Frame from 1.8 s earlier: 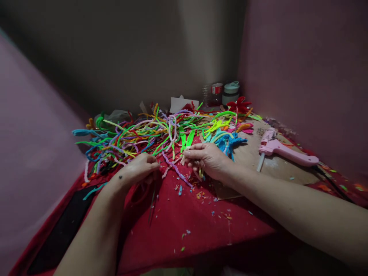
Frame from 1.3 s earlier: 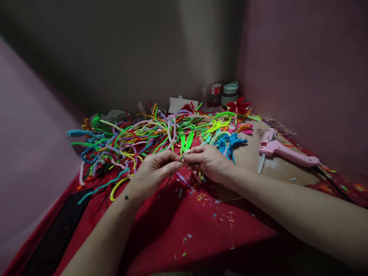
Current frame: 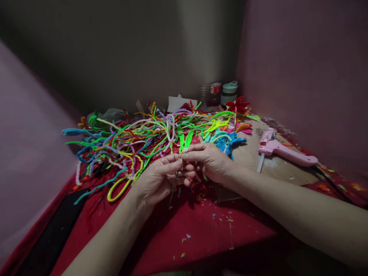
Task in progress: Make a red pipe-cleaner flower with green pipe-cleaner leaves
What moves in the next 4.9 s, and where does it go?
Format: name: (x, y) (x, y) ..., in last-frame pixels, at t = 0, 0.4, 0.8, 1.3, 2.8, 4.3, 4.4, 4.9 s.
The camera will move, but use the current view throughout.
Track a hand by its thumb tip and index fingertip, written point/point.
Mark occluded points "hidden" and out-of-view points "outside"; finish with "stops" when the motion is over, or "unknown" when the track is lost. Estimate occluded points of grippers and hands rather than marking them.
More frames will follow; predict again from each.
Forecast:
small white flower stamen bundle: (181, 156) (180, 154) (180, 155) (180, 152) (181, 153) (184, 155) (184, 156) (188, 157)
thin dark green stem wire: (174, 188) (174, 177) (174, 174) (175, 172) hidden hidden hidden (174, 188)
yellowish tape roll: hidden hidden hidden hidden (235, 170) (244, 164) (241, 162) (205, 167)
left hand: (185, 163)/(189, 161) (183, 160)/(181, 162) (183, 162)/(180, 164) (181, 158)/(182, 161) (182, 160)/(184, 160) (185, 158)/(184, 167) (185, 158)/(188, 165) (189, 165)/(195, 171)
right hand: (181, 157)/(181, 158) (182, 156)/(181, 157) (182, 155)/(181, 157) (181, 153)/(180, 155) (184, 151)/(185, 153) (239, 176)/(229, 149) (238, 170)/(229, 143) (206, 175)/(190, 148)

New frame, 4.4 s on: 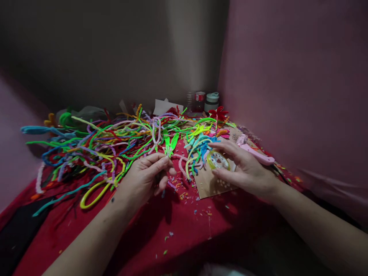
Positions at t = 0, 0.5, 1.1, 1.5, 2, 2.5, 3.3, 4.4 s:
small white flower stamen bundle: (170, 157) (174, 158) (164, 153) (160, 153) (164, 152) (170, 154) (170, 155) (172, 158)
yellowish tape roll: (219, 162) (189, 166) (181, 150) (190, 149) hidden hidden hidden hidden
left hand: (171, 159)/(173, 166) (175, 165)/(180, 170) (164, 161)/(167, 168) (161, 157)/(165, 161) (164, 159)/(167, 163) (170, 160)/(168, 170) (169, 161)/(169, 170) (175, 168)/(173, 181)
right hand: (216, 169)/(210, 146) (189, 174)/(176, 149) (176, 158)/(168, 152) (180, 153)/(175, 155) (173, 157)/(173, 161) (171, 163)/(170, 166) (171, 167)/(174, 172) (171, 165)/(177, 173)

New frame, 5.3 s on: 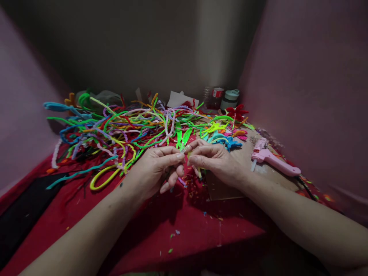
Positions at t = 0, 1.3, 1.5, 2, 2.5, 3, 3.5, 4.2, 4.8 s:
small white flower stamen bundle: (186, 150) (183, 154) (187, 152) (193, 156) (192, 155) (188, 151) stops
thin dark green stem wire: hidden (166, 180) (170, 183) (172, 182) (173, 180) (174, 179) (175, 180) (173, 180) (172, 185)
yellowish tape roll: (201, 166) (200, 166) (201, 168) (203, 173) (205, 174) (206, 172) (207, 169) (208, 170) (205, 172)
left hand: (186, 157)/(183, 166) (184, 156)/(183, 163) (185, 154)/(185, 162) (190, 163)/(188, 171) (186, 164)/(188, 168) (189, 159)/(186, 168) (192, 158)/(188, 167) (187, 159)/(188, 164) (189, 161)/(193, 166)
right hand: (190, 160)/(194, 171) (192, 162)/(187, 160) (190, 164)/(183, 162) (189, 166)/(188, 174) (187, 171)/(186, 173) (188, 161)/(189, 160) (190, 156)/(193, 158) (191, 157)/(193, 159) (190, 159)/(189, 157)

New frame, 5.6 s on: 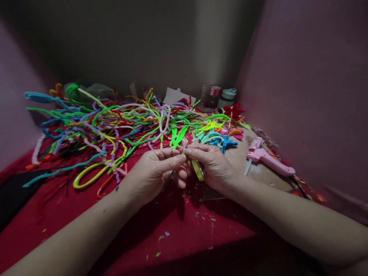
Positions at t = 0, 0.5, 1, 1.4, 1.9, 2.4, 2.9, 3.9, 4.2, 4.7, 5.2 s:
left hand: (187, 158)/(190, 159) (185, 154)/(182, 162) (185, 156)/(183, 163) (184, 155)/(182, 168) (186, 163)/(183, 149) (179, 161)/(185, 155) (182, 156)/(182, 153) (177, 160)/(181, 158) (178, 160)/(185, 157) (177, 162)/(186, 156) (183, 157)/(183, 163)

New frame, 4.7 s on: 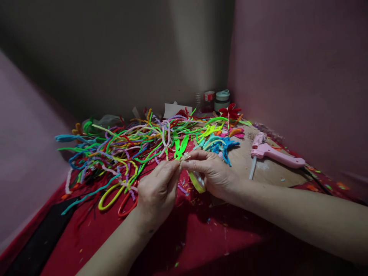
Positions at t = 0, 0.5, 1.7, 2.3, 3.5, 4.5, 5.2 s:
left hand: (179, 174)/(187, 167) (182, 169)/(183, 174) (182, 166)/(182, 176) (184, 169)/(184, 177) (181, 169)/(182, 171) (184, 168)/(180, 167) (183, 167)/(182, 175)

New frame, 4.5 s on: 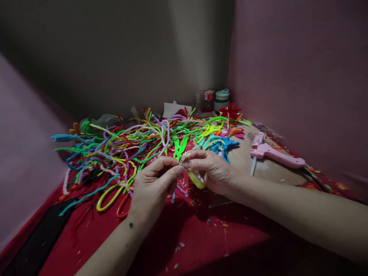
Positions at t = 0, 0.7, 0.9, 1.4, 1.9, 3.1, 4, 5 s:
left hand: (184, 168)/(180, 168) (183, 167)/(182, 176) (183, 165)/(186, 176) (184, 167)/(183, 172) (186, 169)/(185, 173) (183, 169)/(183, 174) (183, 170)/(184, 168) (181, 171)/(184, 181)
right hand: (184, 167)/(186, 161) (183, 168)/(182, 166) (183, 164)/(185, 163) (184, 164)/(182, 165) (184, 159)/(185, 162) (183, 164)/(183, 161) (184, 166)/(184, 162) (183, 172)/(177, 165)

